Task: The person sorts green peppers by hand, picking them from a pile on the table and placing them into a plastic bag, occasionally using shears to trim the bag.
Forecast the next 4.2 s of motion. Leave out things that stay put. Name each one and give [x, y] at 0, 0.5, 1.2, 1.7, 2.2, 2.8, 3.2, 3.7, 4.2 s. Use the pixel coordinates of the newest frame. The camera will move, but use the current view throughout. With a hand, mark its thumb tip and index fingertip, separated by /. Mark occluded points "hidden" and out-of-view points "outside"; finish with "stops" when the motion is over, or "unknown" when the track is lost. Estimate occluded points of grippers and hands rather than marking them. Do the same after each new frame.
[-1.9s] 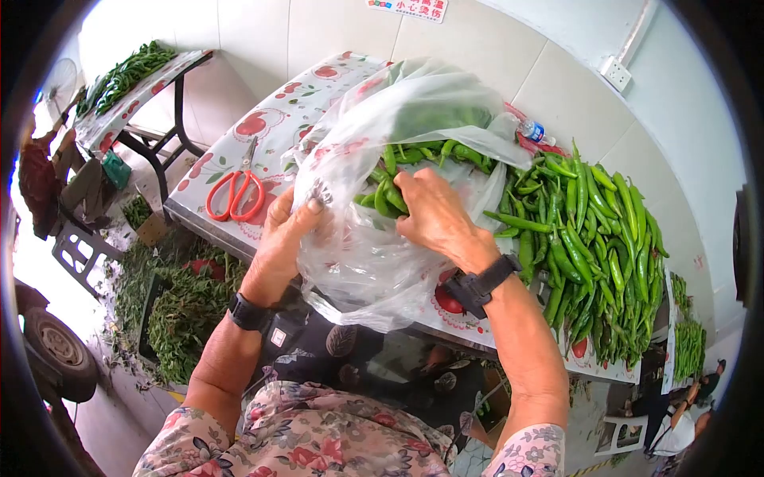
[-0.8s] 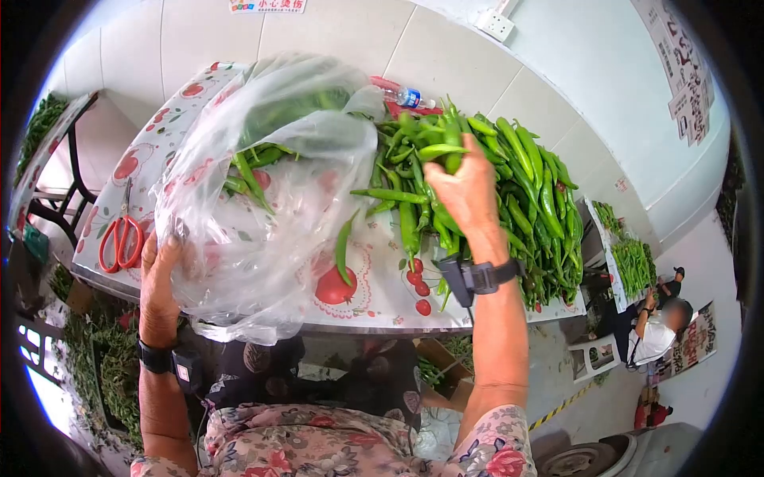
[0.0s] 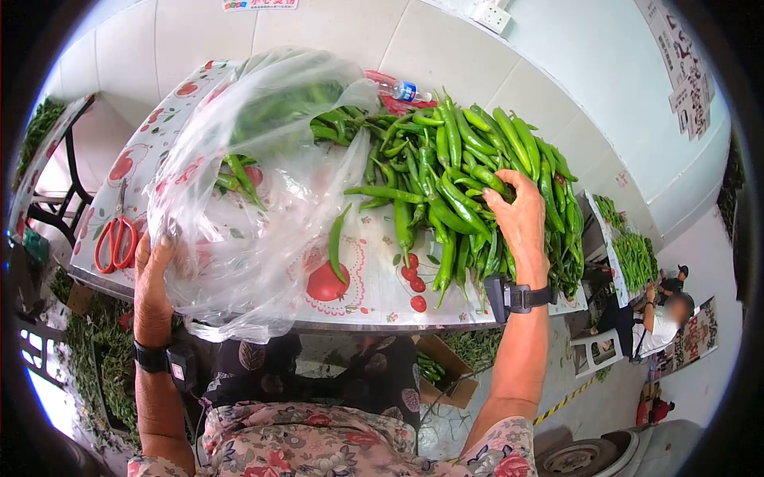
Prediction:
translucent plastic bag: [254, 193] [254, 194] [250, 206] [248, 203] [243, 202] [214, 186] [218, 182] [217, 184] [231, 181]
curved green pepper: [335, 242] [335, 242] [335, 242] [358, 224] hidden hidden hidden hidden hidden
left hand: [162, 240]/[169, 222] [163, 238]/[169, 221] [167, 237]/[174, 217] [167, 237]/[174, 216] [155, 231]/[165, 212] [152, 216]/[151, 192] [124, 176]/[144, 165] [124, 189]/[142, 183] [148, 188]/[160, 175]
right hand: [489, 193]/[501, 175] [489, 200]/[495, 182] [378, 230]/[367, 216] [366, 250]/[368, 235] [364, 247]/[362, 226] [224, 193]/[223, 179] [219, 181]/[212, 171] [215, 181]/[213, 168] [214, 184]/[207, 183]

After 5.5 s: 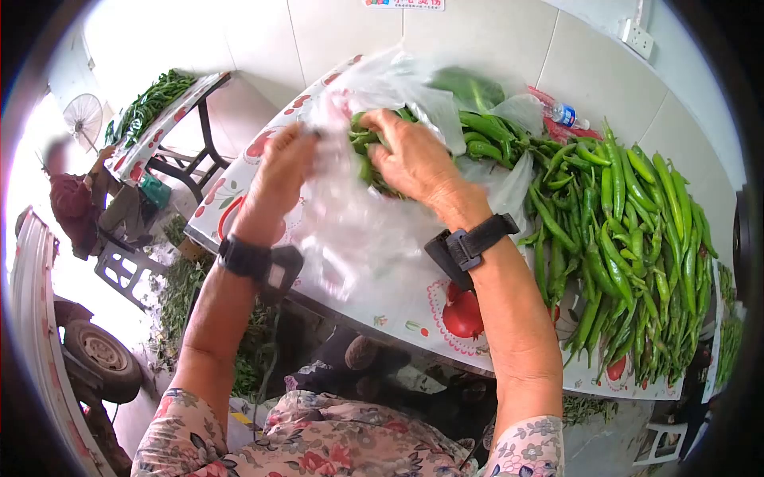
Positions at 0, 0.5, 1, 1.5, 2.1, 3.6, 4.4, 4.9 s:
translucent plastic bag: [394, 173] [401, 155] [396, 159] stops
pair of long green peppers: hidden hidden hidden hidden hidden hidden [379, 180] [384, 124]
left hand: [314, 140]/[327, 137] [296, 100]/[325, 89] [288, 107]/[320, 98] [294, 109]/[319, 101] [291, 108]/[323, 94] [297, 104]/[326, 93] [304, 104]/[335, 90] [309, 106]/[331, 93]
right hand: [377, 153]/[369, 123] [386, 169]/[389, 156] [389, 183]/[386, 139] [397, 183]/[379, 141] [398, 159]/[389, 149] [411, 125]/[407, 117] [406, 205]/[405, 189] [411, 130]/[410, 108]

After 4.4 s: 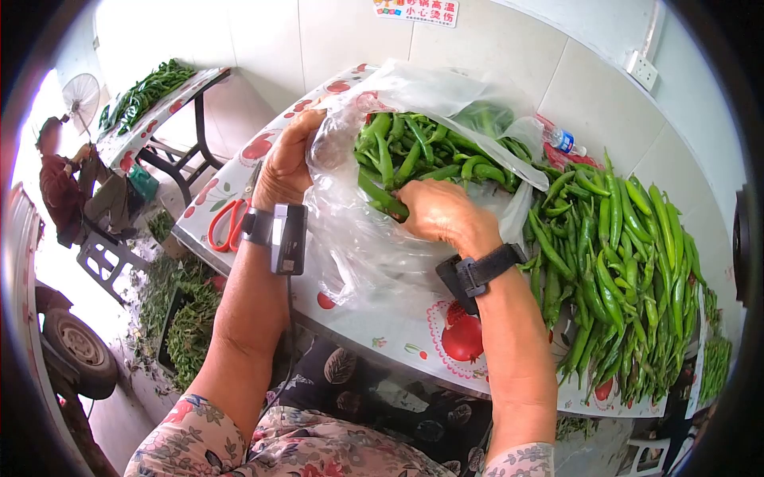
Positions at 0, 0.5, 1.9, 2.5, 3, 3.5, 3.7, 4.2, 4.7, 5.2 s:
translucent plastic bag: [406, 182] [405, 182] [426, 194] stops
long green pepper: [547, 248] [547, 248] [547, 248] [547, 248] [547, 248] [547, 248] [547, 248] [547, 248] [504, 283] [501, 281]
pair of long green peppers: [384, 197] [399, 141] [473, 150] [698, 175] [673, 213] [659, 207] [671, 217] stops
green pepper: hidden hidden hidden [534, 289] [534, 289] [534, 289] [534, 289] [534, 289] [510, 267] [510, 269]
right hand: [409, 224]/[408, 207] [424, 149]/[424, 126] [514, 159]/[500, 129] [706, 206]/[713, 191] [688, 234]/[688, 212] [674, 211]/[671, 198] [615, 226]/[613, 213] [520, 301]/[532, 273] [515, 301]/[527, 284] [513, 301]/[529, 289]

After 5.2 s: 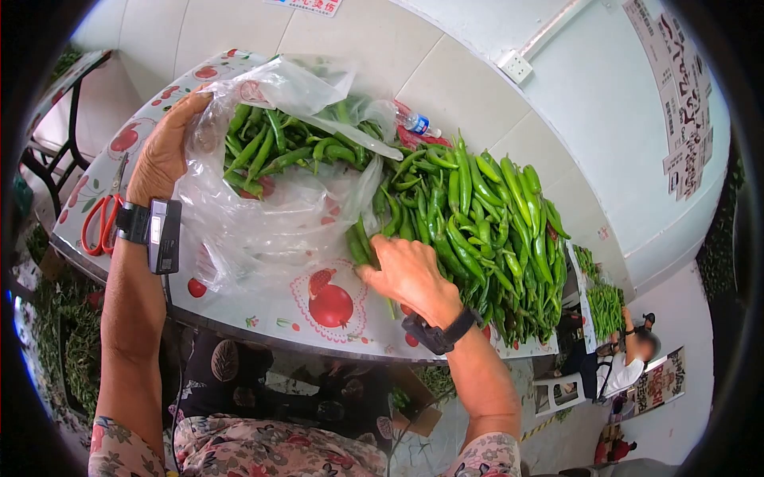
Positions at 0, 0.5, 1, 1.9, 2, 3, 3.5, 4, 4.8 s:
translucent plastic bag: [281, 174] [280, 173] [279, 173] [278, 173] [279, 174] [278, 173] [278, 173] [278, 172] [259, 169]
long green pepper: [358, 252] [365, 237] [366, 231] [388, 225] [397, 217] [395, 225] [395, 225] [393, 225] hidden
green pepper: [365, 240] [368, 234] [370, 229] [403, 225] [415, 219] hidden hidden hidden hidden
right hand: [372, 266]/[385, 254] [377, 259]/[385, 249] [377, 252]/[385, 245] [411, 256]/[418, 227] [418, 249]/[425, 220] [401, 231]/[398, 208] [400, 232]/[399, 208] [397, 230]/[400, 209] [286, 175]/[270, 143]

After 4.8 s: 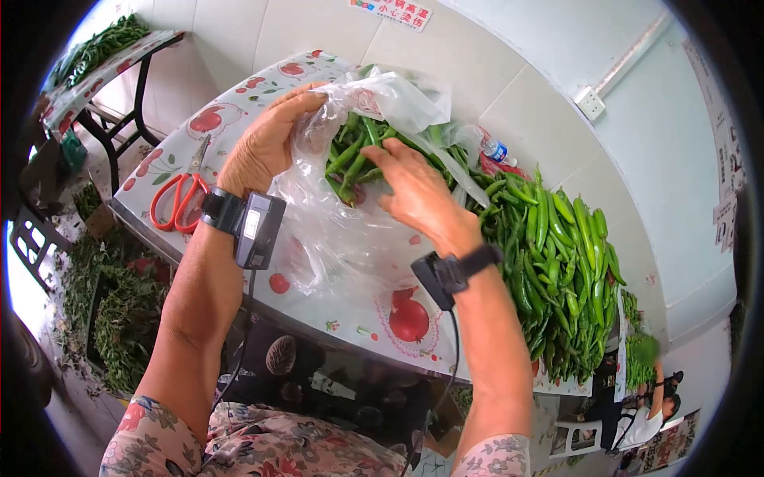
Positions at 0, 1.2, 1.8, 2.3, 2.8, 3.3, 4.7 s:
translucent plastic bag: [364, 179] [374, 184] [385, 190] [383, 188] [374, 185] [370, 176] [379, 183]
bunch of three green peppers: [364, 167] [483, 195] [560, 201] [546, 211] [546, 211] [546, 211] hidden
small bunch of green peppers: hidden [400, 197] [400, 197] [400, 197] [400, 197] [385, 209] [470, 196]
right hand: [385, 188]/[373, 154] [491, 210]/[499, 184] [569, 216]/[580, 198] [484, 265]/[481, 245] [488, 251]/[472, 225] [399, 207]/[386, 197] [483, 201]/[486, 184]

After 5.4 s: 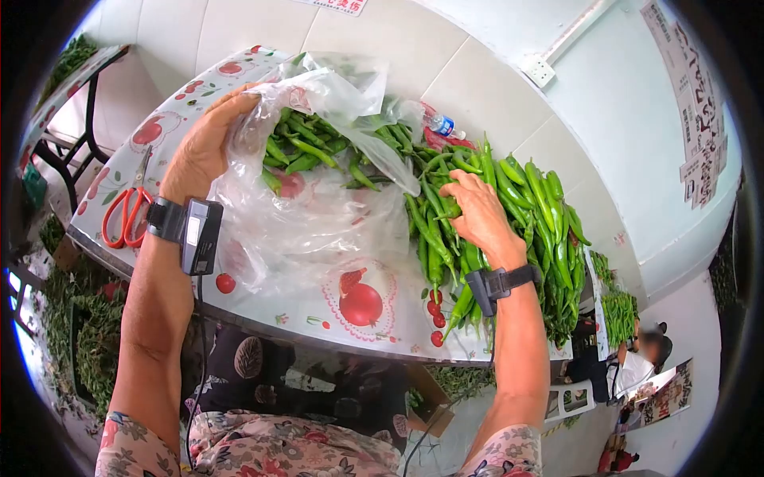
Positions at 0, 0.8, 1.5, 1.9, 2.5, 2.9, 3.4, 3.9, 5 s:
translucent plastic bag: [316, 173] [319, 174] [324, 173] [323, 172] [300, 168] stops
few green peppers: hidden hidden hidden hidden [302, 148] [302, 148] [302, 148] [302, 152] [309, 175]
right hand: [457, 213]/[449, 194] [511, 193]/[518, 169] [498, 187]/[510, 164] [494, 183]/[505, 161] [326, 205]/[314, 184] [369, 188]/[356, 168] [368, 155]/[362, 141] [313, 173]/[311, 133] [333, 197]/[334, 170]

